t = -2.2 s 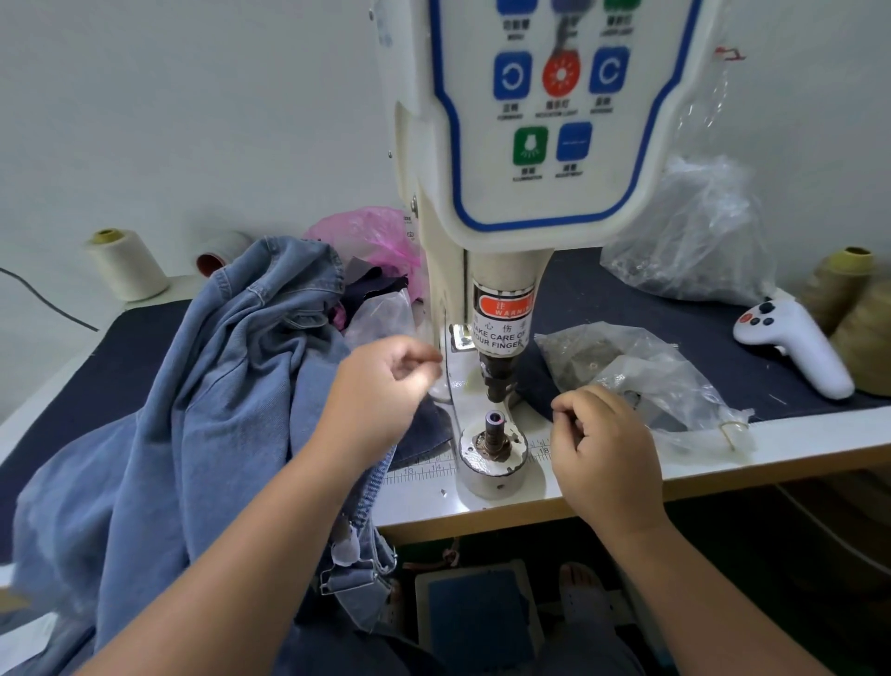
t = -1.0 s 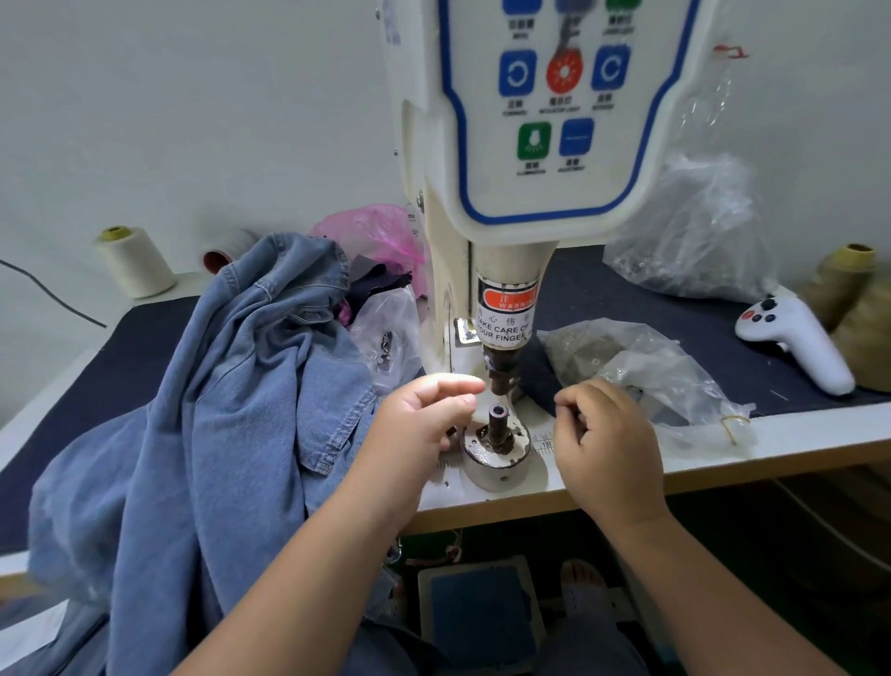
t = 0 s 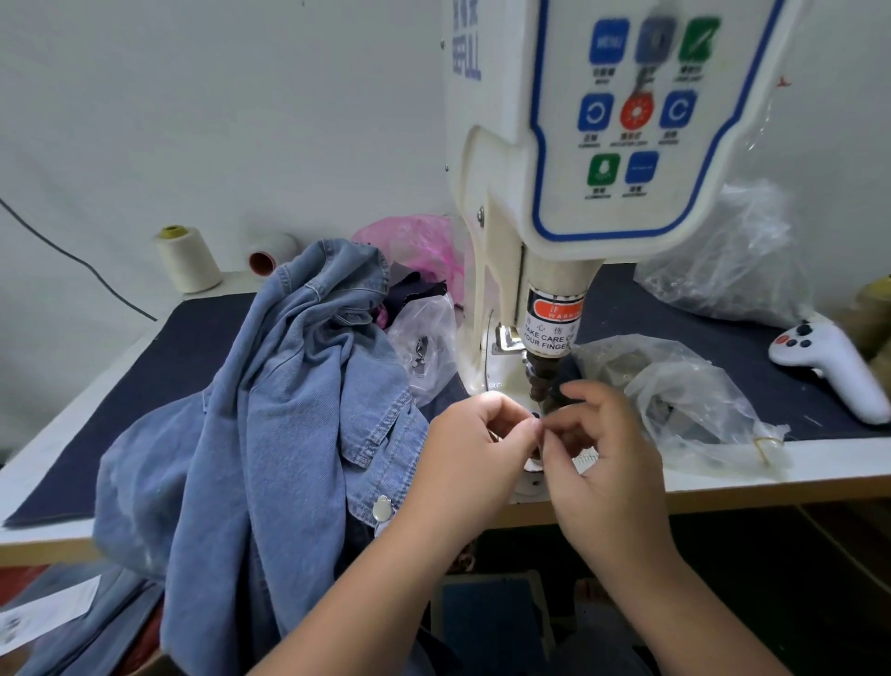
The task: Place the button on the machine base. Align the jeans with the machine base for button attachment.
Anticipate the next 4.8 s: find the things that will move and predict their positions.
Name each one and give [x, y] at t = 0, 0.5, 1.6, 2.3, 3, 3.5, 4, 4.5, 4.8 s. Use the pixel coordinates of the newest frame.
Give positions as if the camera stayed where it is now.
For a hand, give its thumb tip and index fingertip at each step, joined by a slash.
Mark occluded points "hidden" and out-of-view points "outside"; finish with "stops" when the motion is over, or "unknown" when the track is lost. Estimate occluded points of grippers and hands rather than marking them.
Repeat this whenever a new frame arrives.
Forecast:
light blue denim jeans: [271, 439] [271, 439] [271, 439] [271, 439] [305, 450] [380, 444] [569, 607] [762, 645] [597, 561]
left hand: [535, 419]/[540, 432] [538, 405]/[542, 424] [526, 401]/[536, 403] [460, 390]/[472, 392] [299, 324]/[278, 311] [368, 420]/[389, 361] [472, 563]/[452, 508] [649, 558]/[662, 488] [476, 457]/[533, 419]
right hand: [538, 434]/[546, 394] [544, 425]/[564, 385] [547, 421]/[568, 393] [563, 422]/[572, 398] [550, 483]/[554, 476] [518, 358]/[435, 339] [673, 465]/[723, 335] outside [657, 504]/[719, 471]

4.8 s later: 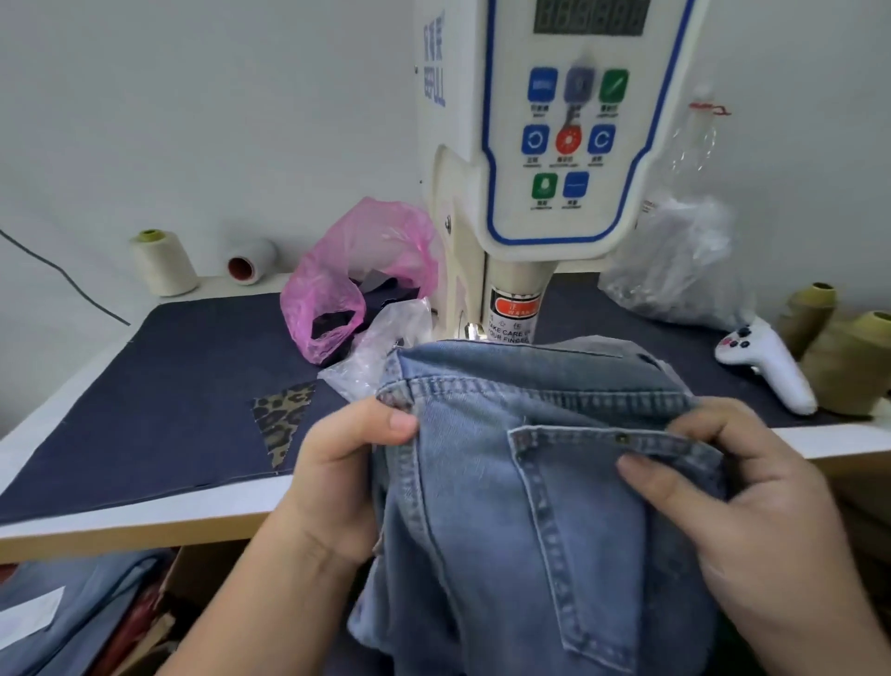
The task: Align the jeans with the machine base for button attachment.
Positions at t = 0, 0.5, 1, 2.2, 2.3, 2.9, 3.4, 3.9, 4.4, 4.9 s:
light blue denim jeans: [536, 509] [468, 547] [505, 520] [510, 550] [509, 562] [509, 556] [512, 540] [499, 504] stops
left hand: [439, 430]/[491, 400] [463, 421]/[511, 370] [461, 442]/[478, 451] [495, 479]/[490, 403] [520, 526]/[524, 465] [455, 462]/[461, 443] [506, 454]/[516, 426] [486, 411]/[507, 383] [487, 412]/[494, 394] [495, 407]/[480, 378]
right hand: [596, 471]/[649, 443] [543, 601]/[491, 482] [596, 463]/[561, 429] [548, 480]/[533, 464] [548, 494]/[535, 467] [552, 521]/[530, 491] [533, 441]/[520, 413] [519, 403]/[526, 378] [539, 401]/[544, 384] [534, 398]/[543, 380]

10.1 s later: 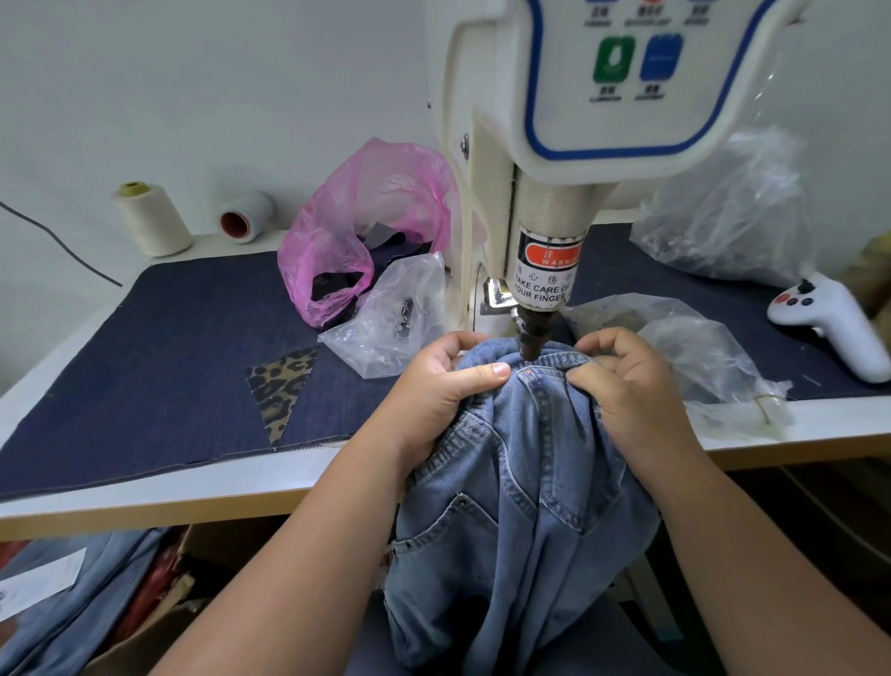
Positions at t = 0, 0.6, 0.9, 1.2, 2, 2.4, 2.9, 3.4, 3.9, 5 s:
light blue denim jeans: [518, 499] [516, 498] [516, 499] [516, 499] [516, 500] [516, 500] [518, 500] [520, 502] [521, 486] [509, 553]
left hand: [512, 373]/[504, 348] [509, 374]/[504, 348] [509, 375]/[505, 348] [509, 374]/[506, 348] [507, 374]/[504, 349] [503, 375]/[502, 350] [500, 376]/[502, 350] [500, 378]/[499, 350] [503, 382]/[495, 350] [488, 429]/[536, 405]
right hand: [567, 369]/[570, 354] [567, 369]/[570, 354] [566, 369]/[568, 352] [566, 368]/[568, 352] [566, 370]/[568, 354] [565, 370]/[569, 356] [565, 371]/[568, 356] [564, 371]/[565, 355] [575, 372]/[570, 360] [572, 549]/[529, 487]

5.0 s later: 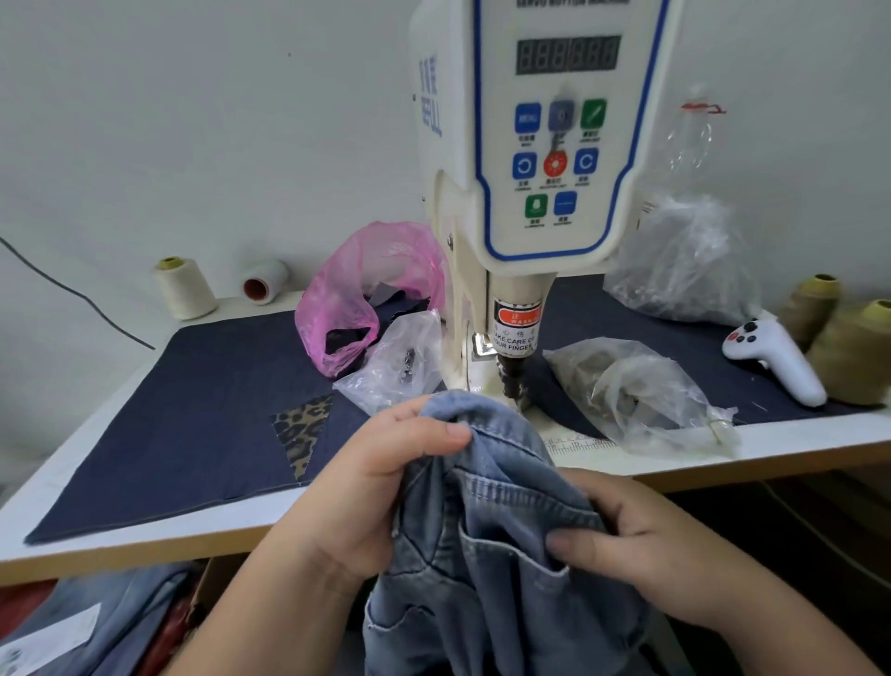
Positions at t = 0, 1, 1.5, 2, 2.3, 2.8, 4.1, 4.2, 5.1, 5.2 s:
light blue denim jeans: [494, 544] [536, 545] [496, 564] [441, 533] [413, 517] [513, 540] [426, 537] [434, 530] [402, 497] [400, 494]
left hand: [472, 445]/[509, 429] [470, 521]/[511, 519] [517, 391]/[535, 453] [403, 358]/[432, 381] [317, 340]/[359, 366] [401, 359]/[385, 366] [397, 415]/[463, 386] [383, 449]/[438, 404] [358, 359]/[364, 324] [355, 350]/[377, 329]
right hand: [543, 540]/[513, 499] [559, 436]/[528, 428] [476, 474]/[483, 476] [472, 524]/[462, 467] [446, 561]/[458, 556] [566, 447]/[509, 462] [508, 471]/[492, 442] [514, 450]/[498, 433] [448, 442]/[470, 453] [434, 499]/[453, 516]

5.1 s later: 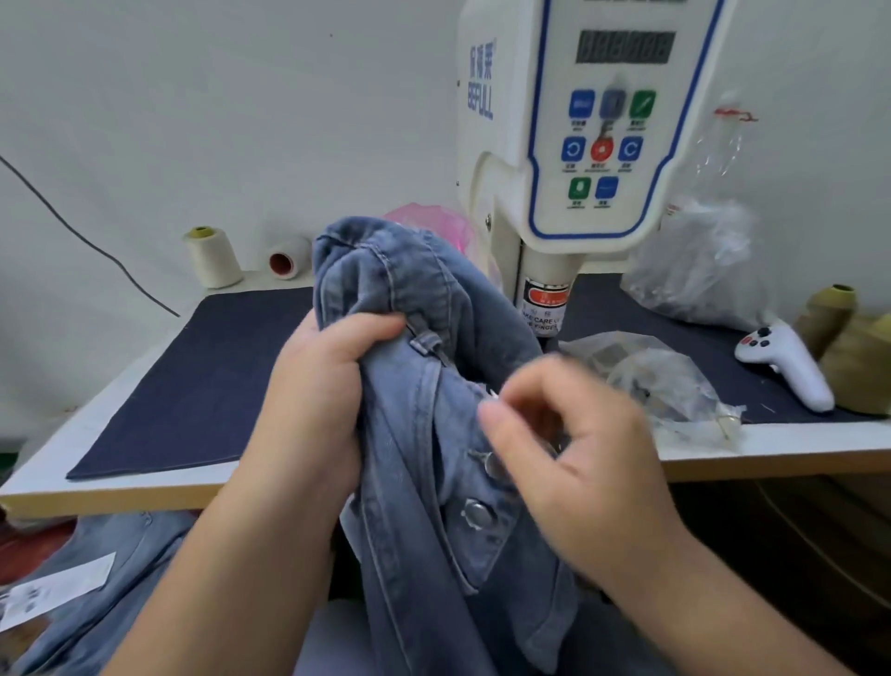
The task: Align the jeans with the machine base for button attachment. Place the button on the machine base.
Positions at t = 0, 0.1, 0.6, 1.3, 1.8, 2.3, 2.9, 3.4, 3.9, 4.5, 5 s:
light blue denim jeans: [432, 453] [431, 449] [388, 431] [367, 414] [334, 378] [329, 416] [303, 393] stops
left hand: [400, 323]/[404, 293] [399, 314]/[417, 298] [377, 309]/[411, 301] [319, 338]/[312, 310] [260, 276]/[243, 239] [280, 279]/[263, 248] [426, 336]/[421, 345] [424, 347]/[426, 355] [422, 346]/[425, 350] stops
right hand: [483, 402]/[501, 413] [466, 452]/[483, 468] [374, 526]/[402, 436] [378, 357]/[379, 340] [333, 367]/[351, 282] [483, 467]/[475, 439] [659, 400]/[632, 401] [643, 401]/[635, 411] [642, 401]/[629, 410] [639, 409]/[637, 420] [641, 404]/[638, 419]

